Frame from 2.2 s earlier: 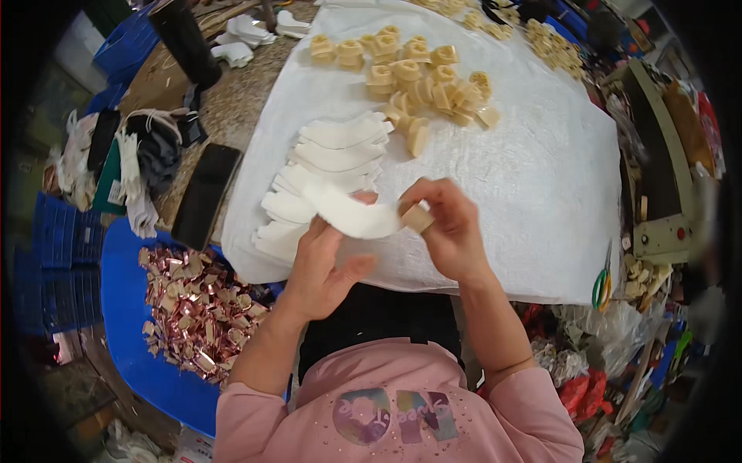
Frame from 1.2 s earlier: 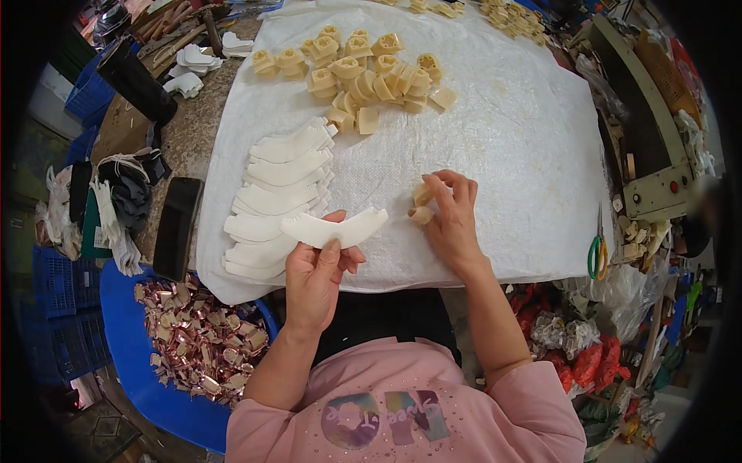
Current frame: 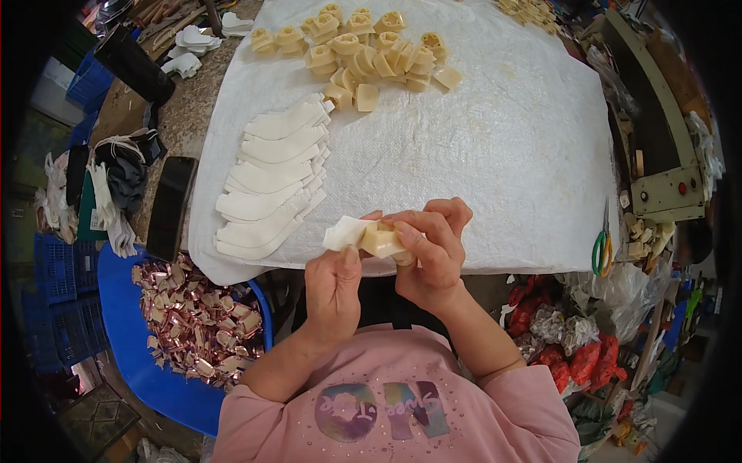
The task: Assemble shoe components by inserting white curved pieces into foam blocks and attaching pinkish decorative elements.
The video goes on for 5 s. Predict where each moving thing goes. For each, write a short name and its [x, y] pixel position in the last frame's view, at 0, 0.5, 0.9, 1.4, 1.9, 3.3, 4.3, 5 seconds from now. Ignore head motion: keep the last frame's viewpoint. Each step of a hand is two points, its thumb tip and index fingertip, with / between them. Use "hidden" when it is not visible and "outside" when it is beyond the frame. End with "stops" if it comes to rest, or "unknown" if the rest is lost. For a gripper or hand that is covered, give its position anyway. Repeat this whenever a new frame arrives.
curved white strip with metallic pink face: [351, 233] [358, 241] [369, 242] [368, 230] [367, 217] [392, 253] [385, 240] [385, 247]
beige heel block: [381, 241] [374, 237] [380, 235] [366, 234] [352, 234] [385, 264] [387, 247] [397, 243]
left hand: [345, 245]/[368, 222] [353, 245]/[359, 231] [359, 250]/[364, 226] [384, 254]/[368, 260] [342, 248]/[345, 249] [377, 266]/[368, 274] [386, 246]/[382, 241] [378, 265]/[384, 245]
right hand: [393, 245]/[393, 232] [397, 259]/[387, 250] [400, 249]/[386, 240] [393, 270]/[377, 262] [391, 264]/[397, 238] [386, 265]/[379, 229] [397, 245]/[396, 237] [400, 254]/[402, 202]

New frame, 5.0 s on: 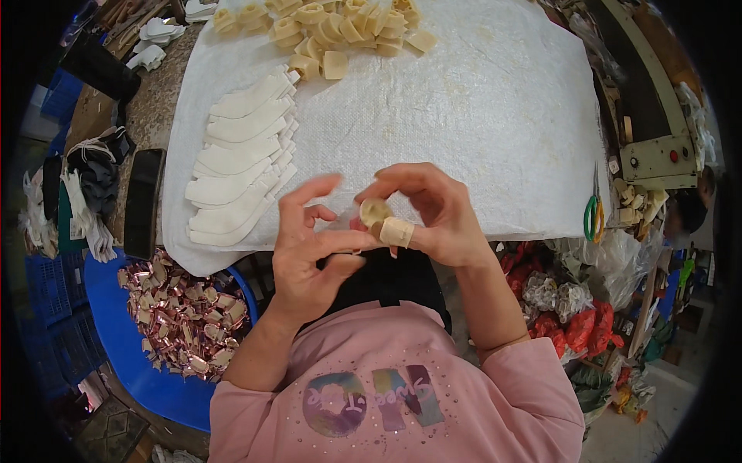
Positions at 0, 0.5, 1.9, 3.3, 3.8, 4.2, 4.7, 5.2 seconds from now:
curved white strip with metallic pink face: [362, 220] [353, 219] [344, 214] [344, 222] [342, 214] [357, 219] [367, 223] [366, 217]
beige heel block: [374, 214] [362, 234] [354, 222] [356, 237] [350, 230] [363, 238] [372, 243] [361, 238]
left hand: [355, 239]/[360, 217] [343, 226]/[351, 185] [297, 207]/[344, 167] [337, 229]/[327, 180] [370, 259]/[322, 177] [358, 248]/[352, 206] [381, 252]/[360, 227] [380, 238]/[347, 232]
right hand: [379, 226]/[377, 169] [365, 238]/[358, 201] [378, 218]/[345, 190] [354, 228]/[343, 207] [351, 227]/[353, 204] [378, 207]/[371, 219] [384, 215]/[368, 224] [389, 210]/[357, 209]

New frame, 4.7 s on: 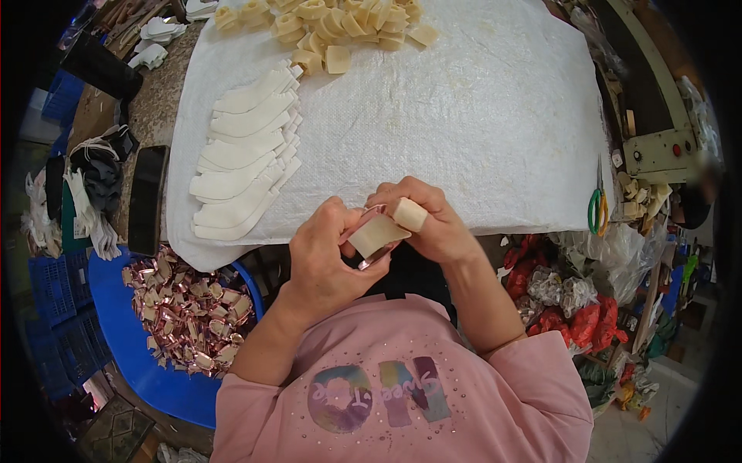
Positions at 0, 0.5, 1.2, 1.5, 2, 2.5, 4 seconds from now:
curved white strip with metallic pink face: [372, 214] [371, 208] [350, 200] [347, 220] [297, 220] [140, 343] hidden
beige heel block: [377, 234] [366, 230] [347, 223] [345, 225] [300, 226] [141, 344] hidden
curved white strip with metallic pink face: hidden hidden hidden hidden hidden [254, 92] [287, 64]
left hand: [386, 243]/[365, 218] [385, 230]/[352, 224] [366, 226]/[334, 223] [351, 242]/[350, 229] [295, 242]/[287, 232] [138, 327]/[123, 326] [237, 211]/[236, 188]
right hand: [388, 206]/[373, 215] [394, 201]/[362, 200] [361, 214]/[346, 191] [357, 225]/[335, 198] [308, 230]/[306, 206] [307, 113]/[292, 96] [298, 36]/[298, 31]

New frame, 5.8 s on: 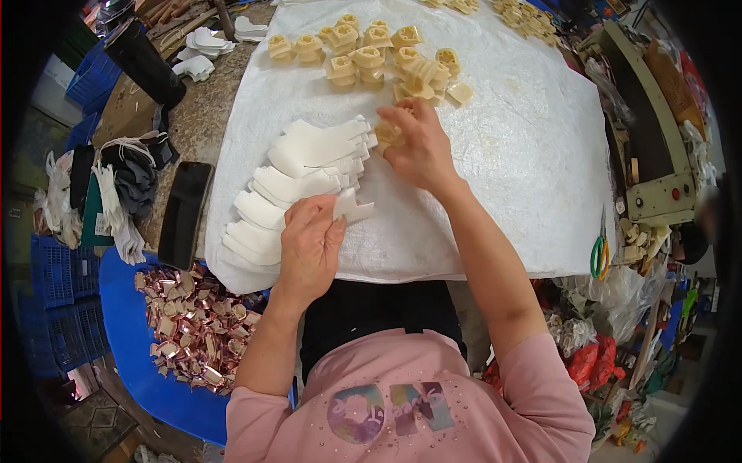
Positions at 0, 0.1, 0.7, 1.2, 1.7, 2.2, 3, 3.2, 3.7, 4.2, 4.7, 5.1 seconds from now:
curved white strip with metallic pink face: [345, 207] [344, 208] [369, 190] [409, 182] [425, 164] [415, 148] [394, 222] [391, 229] [389, 245] [397, 262] stops
beige heel block: hidden hidden hidden hidden hidden [460, 200] [494, 216] [491, 217] [477, 253] [431, 284] [421, 282] [413, 269]
beige heel block: [388, 134] [405, 130] [431, 195] [434, 212] [428, 219] [452, 200] [405, 198] stops
beige heel block: hidden hidden hidden hidden [441, 215] [459, 198] [434, 207] stops
left hand: [342, 219]/[347, 207] [338, 220]/[341, 209] [361, 196]/[367, 183] [403, 191]/[415, 180] [415, 167]/[425, 181] [413, 159]/[403, 159] [381, 224]/[395, 202] [376, 235]/[391, 215] [377, 247]/[397, 234] [395, 273]/[418, 249] [390, 280]/[412, 255] [372, 270]/[381, 253]
right hand: [390, 142]/[382, 113] [406, 126]/[400, 96] [420, 218]/[430, 163] [437, 228]/[431, 186] [425, 240]/[436, 193] [447, 217]/[462, 184] [482, 215]/[491, 196] [492, 221]/[494, 198] [475, 264]/[490, 244] [430, 280]/[449, 277] [427, 280]/[439, 275] [427, 279]/[428, 272]

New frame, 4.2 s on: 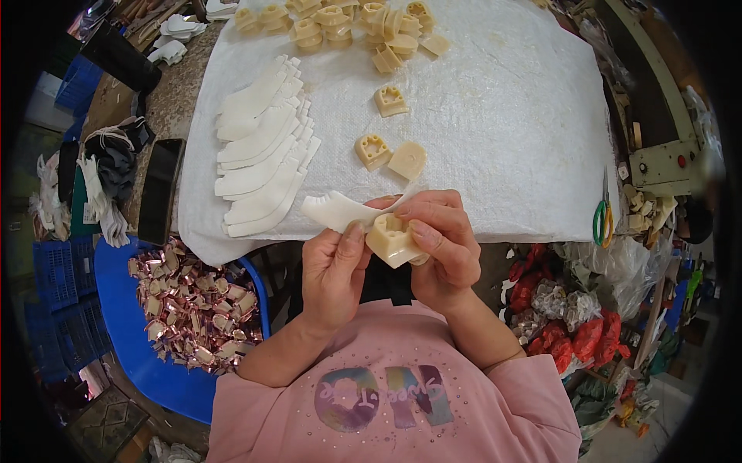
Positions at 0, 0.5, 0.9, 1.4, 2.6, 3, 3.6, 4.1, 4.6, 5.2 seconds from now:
curved white strip with metallic pink face: [354, 214] [351, 222] [352, 217] [363, 233] [370, 231] [392, 217] [389, 223] [404, 240] [395, 231] [386, 216]
beige heel block: [394, 240] [386, 238] [376, 224] [379, 228] [378, 232] [375, 239] [395, 234] [398, 249] [399, 239] [388, 233]
left hand: [352, 227]/[382, 201] [348, 236]/[376, 209] [328, 225]/[341, 208] [361, 239]/[365, 220] [366, 244]/[373, 236] [370, 249]/[370, 244] [387, 249]/[392, 249] [382, 252]/[372, 261] [388, 243]/[380, 233] [381, 225]/[375, 219]
right hand: [399, 236]/[409, 228] [395, 237]/[400, 227] [395, 236]/[392, 226] [397, 247]/[393, 247] [391, 250]/[393, 236] [415, 234]/[408, 214] [414, 234]/[394, 226] [404, 235]/[389, 209] [402, 217]/[387, 189] [398, 224]/[399, 209]

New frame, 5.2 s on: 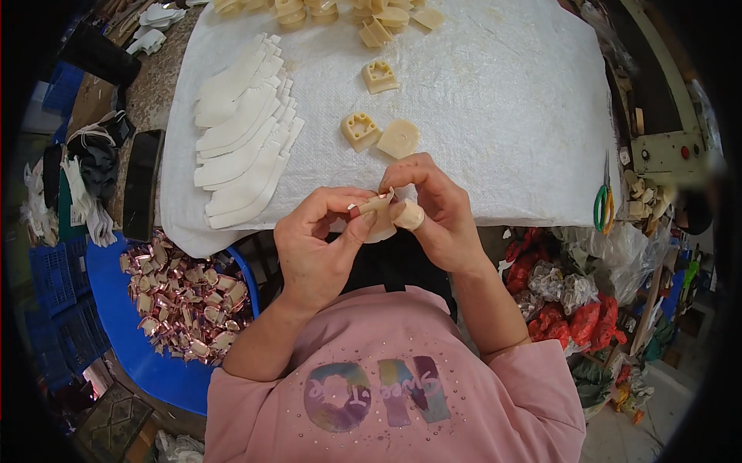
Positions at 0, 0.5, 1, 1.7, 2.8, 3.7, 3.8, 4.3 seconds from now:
curved white strip with metallic pink face: [376, 201] [385, 217] [363, 213] [377, 221] [351, 199] [371, 202] [367, 208] [385, 201]
beige heel block: [378, 220] [385, 222] [383, 213] [394, 240] [363, 209] [376, 220] [380, 225] [382, 227]
left hand: [370, 212]/[364, 205] [377, 219]/[368, 211] [364, 228]/[371, 173] [375, 241]/[375, 170] [285, 192]/[353, 144] [373, 229]/[374, 187] [374, 229]/[380, 192] [393, 229]/[377, 197]
right hand: [389, 211]/[390, 194] [415, 206]/[401, 191] [385, 229]/[384, 173] [374, 210]/[366, 217] [398, 198]/[357, 176] [393, 188]/[384, 195] [390, 199]/[385, 204] [397, 198]/[380, 204]

